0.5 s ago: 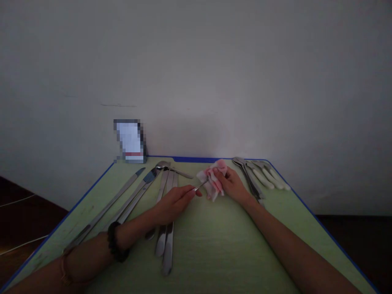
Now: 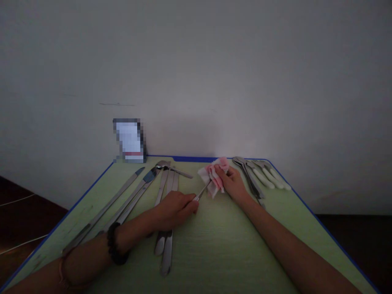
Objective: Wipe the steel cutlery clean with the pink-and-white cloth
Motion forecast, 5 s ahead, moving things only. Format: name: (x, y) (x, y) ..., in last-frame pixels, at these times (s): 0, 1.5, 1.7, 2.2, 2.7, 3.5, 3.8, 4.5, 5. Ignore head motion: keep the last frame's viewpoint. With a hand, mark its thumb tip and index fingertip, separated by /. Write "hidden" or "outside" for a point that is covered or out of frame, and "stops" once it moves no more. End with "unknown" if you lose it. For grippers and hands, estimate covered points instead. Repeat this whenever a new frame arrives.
pink-and-white cloth: (213, 176) (211, 174) (208, 176) (210, 176) (206, 175) (200, 179) (201, 176) (211, 171) (199, 180)
small steel spoon: (206, 186) (207, 188) (207, 186) (211, 179) (206, 179) (198, 183) (196, 186) (197, 192) (192, 192)
left hand: (199, 201)/(193, 214) (200, 209)/(191, 222) (200, 207)/(192, 219) (199, 198)/(188, 211) (189, 181)/(193, 205) (195, 190)/(191, 206) (192, 193)/(193, 206) (197, 203)/(189, 214) (194, 197)/(188, 210)
right hand: (216, 166)/(214, 172) (217, 164)/(211, 175) (214, 166)/(210, 178) (216, 164)/(210, 174) (207, 177)/(201, 171) (199, 181)/(195, 175) (199, 181)/(194, 174) (211, 171)/(206, 163) (199, 184)/(190, 174)

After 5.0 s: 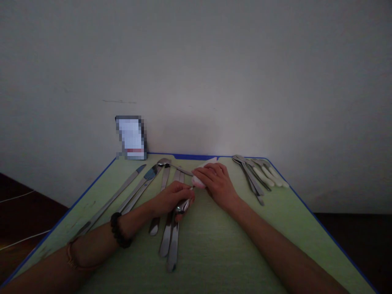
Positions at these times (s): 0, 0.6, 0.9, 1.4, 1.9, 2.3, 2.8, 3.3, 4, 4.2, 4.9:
pink-and-white cloth: (200, 177) (207, 173) (211, 169) (212, 167) (209, 168) (201, 172) (201, 176) (201, 179) (194, 184) (196, 185) (197, 187)
small steel spoon: (194, 189) (196, 185) (199, 177) (197, 177) (197, 179) (196, 180) (193, 178) (193, 181) (191, 184) (191, 184) (194, 187)
left hand: (195, 193)/(189, 205) (196, 188)/(192, 199) (198, 183)/(192, 175) (196, 184)/(188, 180) (194, 189)/(192, 184) (193, 188)/(191, 184) (191, 183)/(188, 181) (191, 186)/(190, 183) (192, 185)/(193, 184) (192, 186)/(193, 185) (194, 189)/(190, 183)
right hand: (200, 181)/(191, 172) (207, 173)/(202, 166) (211, 169)/(208, 162) (211, 170)/(208, 161) (209, 170)/(205, 161) (207, 171)/(203, 167) (203, 181)/(197, 173) (207, 175)/(200, 172) (201, 188)/(193, 179) (204, 182)/(194, 177) (197, 188)/(194, 184)

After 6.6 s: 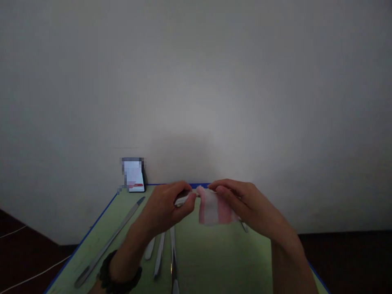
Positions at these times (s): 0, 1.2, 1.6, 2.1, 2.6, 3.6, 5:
pink-and-white cloth: (214, 207) (202, 220) (195, 220) (205, 209) (208, 211) (206, 202) (212, 210)
small steel spoon: (195, 194) (189, 209) (183, 207) (179, 198) (176, 198) (174, 192) (176, 196)
left hand: (193, 193)/(191, 198) (192, 207)/(193, 205) (185, 202)/(185, 206) (170, 192)/(169, 199) (166, 186)/(160, 205) (161, 182)/(157, 199) (166, 189)/(158, 203)
right hand: (215, 188)/(208, 193) (195, 212)/(192, 205) (187, 209)/(190, 215) (198, 200)/(198, 207) (199, 201)/(202, 210) (199, 194)/(199, 200) (198, 197)/(206, 208)

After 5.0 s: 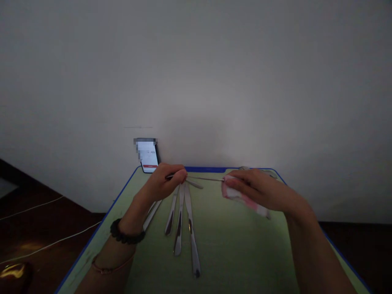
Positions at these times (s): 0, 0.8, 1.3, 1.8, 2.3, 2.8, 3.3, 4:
pink-and-white cloth: (240, 196) (224, 204) (227, 200) (225, 198) (213, 195) (217, 194) (205, 194) (221, 196)
left hand: (186, 171)/(178, 185) (190, 175)/(182, 187) (194, 176)/(188, 188) (187, 173)/(182, 184) (191, 174)/(183, 186) (188, 172)/(183, 184) (193, 175)/(185, 187) (188, 173)/(183, 186)
right hand: (224, 180)/(231, 193) (209, 191)/(216, 199) (213, 189)/(220, 197) (212, 188)/(217, 194) (204, 187)/(206, 192) (206, 186)/(210, 191) (197, 186)/(200, 190) (209, 188)/(212, 194)

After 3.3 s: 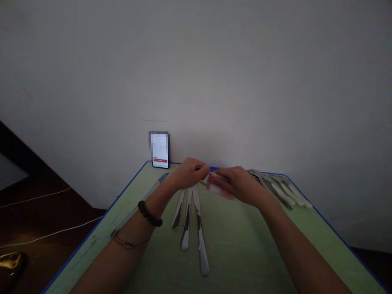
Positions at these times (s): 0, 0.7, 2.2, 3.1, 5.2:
pink-and-white cloth: (219, 187) (236, 190) (240, 199) (228, 207) (230, 214)
small steel spoon: (209, 172) (210, 173) (210, 177) (203, 168) (252, 194)
left hand: (207, 167)/(198, 178) (203, 165)/(196, 177) (210, 176)/(206, 178) (198, 163)/(193, 168) (225, 222)/(221, 209)
right hand: (211, 177)/(213, 184) (224, 179)/(226, 189) (224, 186)/(228, 196) (221, 192)/(221, 199) (255, 199)/(258, 201)

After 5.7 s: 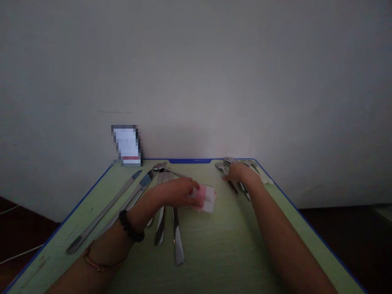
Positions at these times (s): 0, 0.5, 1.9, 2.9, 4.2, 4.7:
pink-and-white cloth: (203, 198) (191, 202) hidden (207, 190) (204, 182) (205, 178)
round-bowled steel spoon: (172, 172) (172, 173) (178, 173) (175, 172) (190, 180) (189, 178)
left hand: (200, 202)/(199, 193) (173, 180)/(177, 176) (185, 182)/(183, 176) (176, 181)/(178, 183) (182, 189)/(188, 192) (183, 187)/(186, 188)
right hand: (224, 178)/(227, 177) (187, 221)/(190, 203) unknown

